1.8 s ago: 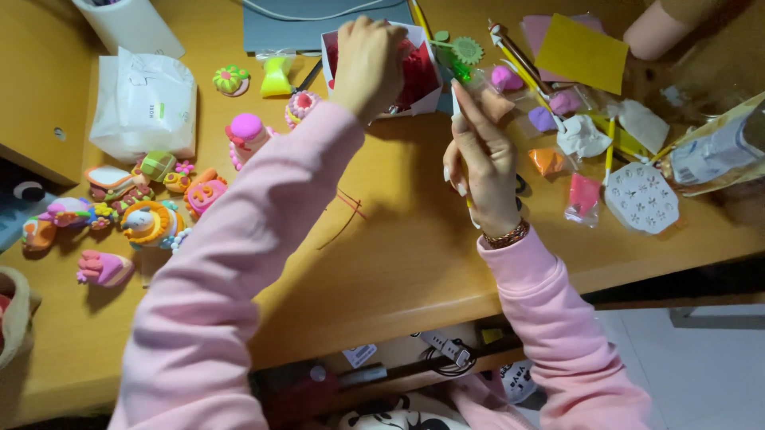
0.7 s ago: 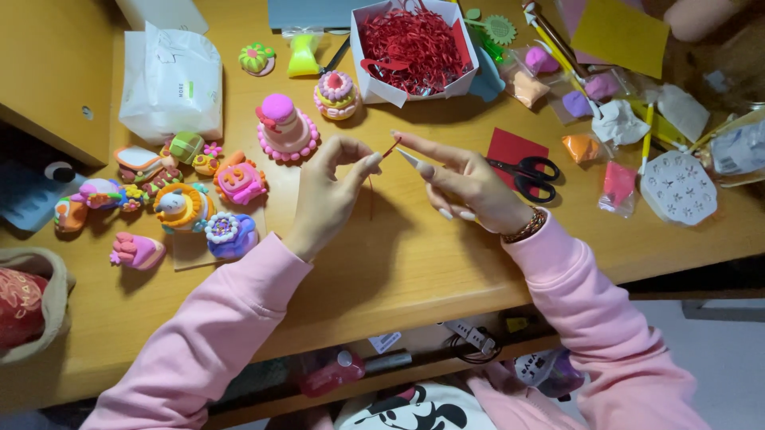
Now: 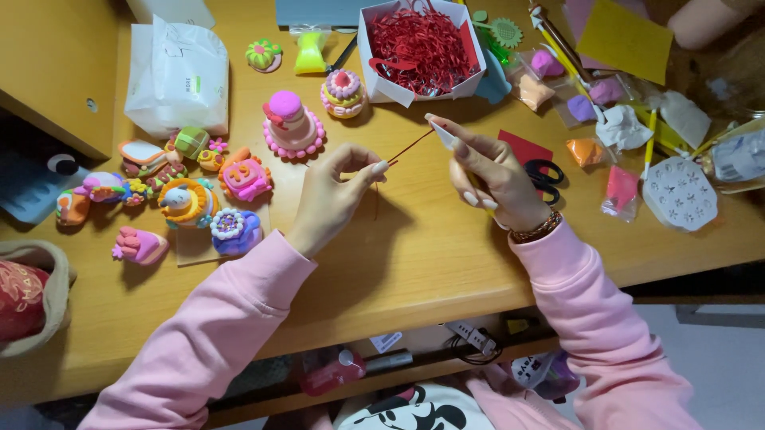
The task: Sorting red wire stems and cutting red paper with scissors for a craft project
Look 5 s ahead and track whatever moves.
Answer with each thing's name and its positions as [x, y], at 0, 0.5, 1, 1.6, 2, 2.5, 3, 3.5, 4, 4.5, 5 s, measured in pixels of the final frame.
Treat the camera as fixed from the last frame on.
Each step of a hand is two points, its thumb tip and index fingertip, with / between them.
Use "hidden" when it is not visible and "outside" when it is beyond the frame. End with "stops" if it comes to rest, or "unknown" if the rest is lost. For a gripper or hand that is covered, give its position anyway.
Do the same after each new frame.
yellow sculpting tool with white tips: [471, 174] [446, 187] [445, 194] [442, 195] [468, 166] [471, 81] [466, 58] [424, 172] [446, 158] [456, 156] [448, 154]
thin red strip: [409, 147] [396, 161] [397, 161] [399, 165] [401, 165] [398, 168] [387, 153] [377, 147] [393, 139] [396, 138] [397, 133]
left hand: [384, 164]/[383, 163] [390, 166]/[388, 163] [388, 162]/[386, 162] [391, 166]/[388, 165] [392, 172]/[389, 175] [390, 171]/[389, 173] [381, 161]/[379, 153] [379, 152]/[370, 141] [385, 161]/[381, 157] stops
right hand: [457, 147]/[438, 115] [421, 172]/[403, 148] [423, 178]/[402, 141] [424, 179]/[405, 145] [449, 151]/[437, 107] [435, 80]/[439, 84] [433, 44]/[424, 21] [404, 156]/[383, 135] [427, 135]/[409, 109] [441, 129]/[422, 99] [426, 132]/[415, 103]

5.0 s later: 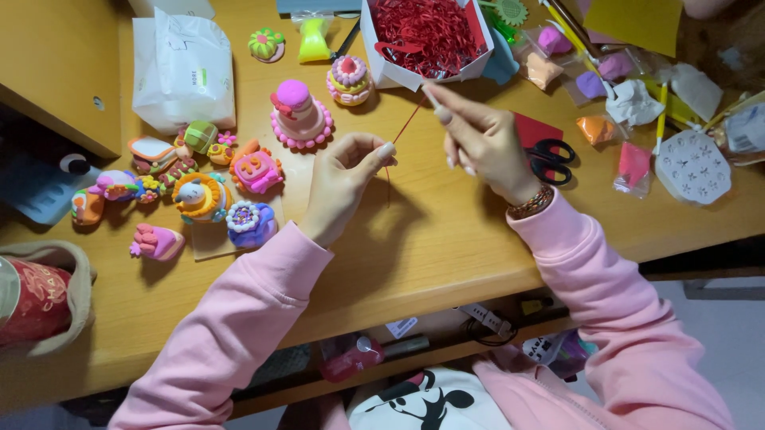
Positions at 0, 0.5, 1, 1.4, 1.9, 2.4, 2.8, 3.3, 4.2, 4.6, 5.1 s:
yellow sculpting tool with white tips: [460, 140] [445, 156] [450, 151] [519, 107] [526, 109] [513, 116] [476, 141] [452, 167] [447, 172] [456, 164] [460, 164]
thin red strip: [323, 157] [323, 157] [323, 157] [323, 157] [323, 157] [376, 173] [398, 130] [406, 127] [403, 139] stops
left hand: [392, 146]/[389, 144] [392, 146]/[389, 145] [392, 152]/[389, 154] [430, 19]/[418, 20] [410, 0]/outside [341, 170]/[346, 162] [385, 141]/[373, 140] [391, 132]/[386, 131] [396, 142]/[393, 141] [391, 140]/[389, 139] [392, 143]/[387, 143]
right hand: [438, 118]/[425, 89] [426, 136]/[406, 111] [429, 134]/[413, 104] [518, 61]/[519, 25] [530, 60]/[532, 23] [511, 73]/[513, 31] [458, 116]/[440, 83] [431, 150]/[403, 126] [425, 151]/[404, 128] [436, 146]/[416, 111] [439, 146]/[421, 103]

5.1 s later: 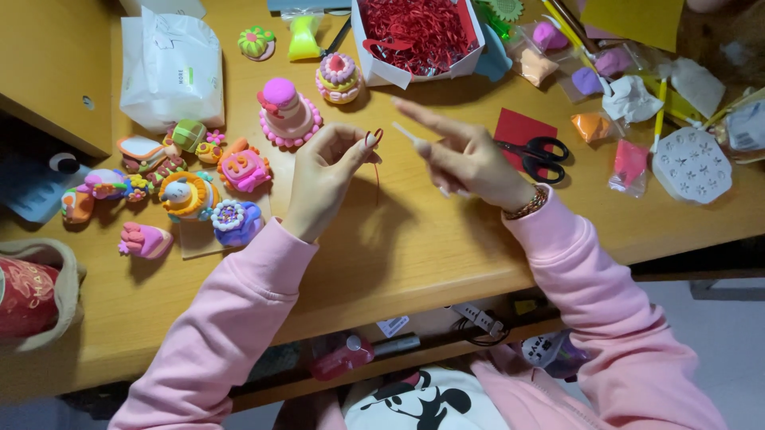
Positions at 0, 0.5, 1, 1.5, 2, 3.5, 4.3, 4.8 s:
yellow sculpting tool with white tips: [440, 164] [490, 125] [504, 124] [485, 131] [470, 139] [439, 163] [508, 116] [542, 101]
thin red strip: [377, 178] [377, 178] [377, 178] [386, 157] [395, 136] [392, 130] hidden hidden
left hand: [373, 143]/[369, 143] [399, 100]/[391, 108] [360, 12]/[371, 11] [354, 149]/[367, 144] [356, 147]/[353, 145] [387, 140]/[385, 141] [405, 73]/[396, 82] outside
right hand: [418, 146]/[401, 102] [476, 83]/[476, 44] [491, 82]/[487, 39] [473, 99]/[466, 56] [452, 108]/[443, 68] [417, 138]/[399, 110] [500, 74]/[502, 34] [567, 41]/[535, 20]

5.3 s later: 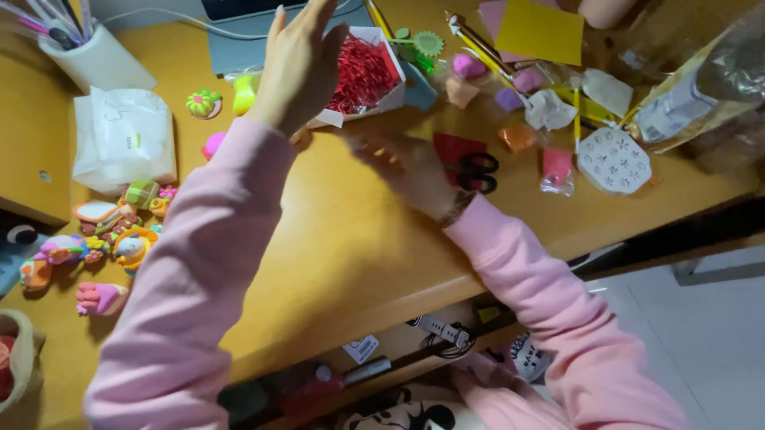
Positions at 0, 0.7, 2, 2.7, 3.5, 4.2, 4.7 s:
black-handled scissors: [469, 171] [469, 171] [458, 151] [428, 201] [365, 154] [357, 196] [355, 201]
red paper square: [458, 155] [458, 155] [430, 186] [388, 270] [329, 187] [267, 180] [279, 188]
left hand: [340, 28]/[343, 0] [340, 187]/[331, 142] [463, 264]/[450, 199] [383, 298]/[388, 284] [298, 196]/[302, 196] [306, 195]/[318, 202] [315, 199]/[326, 204]
right hand: [363, 145]/[364, 150] [328, 232]/[323, 218] [486, 180]/[476, 171] [419, 253]/[424, 232] [364, 189]/[372, 186] [369, 248]/[378, 222] [366, 255]/[376, 226]

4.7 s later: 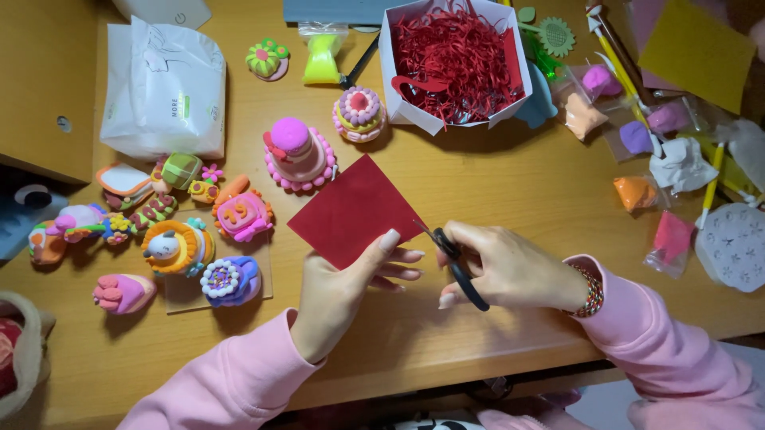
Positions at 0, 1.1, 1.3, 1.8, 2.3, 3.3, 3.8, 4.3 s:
red paper square: [356, 214] [358, 219] [358, 220] [364, 225] [370, 231] [385, 245] [392, 252] [399, 255]
left hand: [396, 236]/[404, 239] [395, 243]/[406, 241] [395, 243]/[406, 243] [400, 247]/[397, 279] [407, 256]/[403, 283] [418, 268]/[417, 285] [422, 272]/[418, 289] [426, 279]/[420, 289]
right hand: [435, 304]/[448, 266] [430, 296]/[458, 268] [431, 289]/[468, 267] [428, 280]/[466, 272] [429, 271]/[464, 271] [430, 275]/[450, 268] [437, 274]/[453, 267] [435, 266]/[454, 265]

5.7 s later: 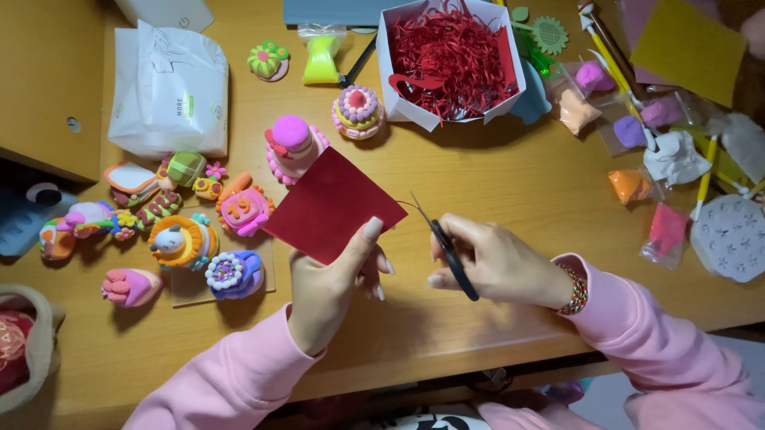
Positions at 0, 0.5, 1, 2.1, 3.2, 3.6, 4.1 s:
red paper square: [333, 207] [350, 216] [354, 218] [359, 222] [372, 231] [379, 236] [381, 238]
left hand: [374, 225]/[382, 250] [390, 235]/[392, 251] [393, 237]/[395, 252] [396, 244]/[400, 249] [409, 253]/[408, 275] [412, 259]/[411, 279] [415, 263]/[413, 280]
right hand: [424, 283]/[439, 258] [421, 296]/[435, 261] [422, 295]/[435, 262] [424, 276]/[448, 266] [424, 265]/[445, 264] [426, 268]/[448, 265] [430, 271]/[451, 263]

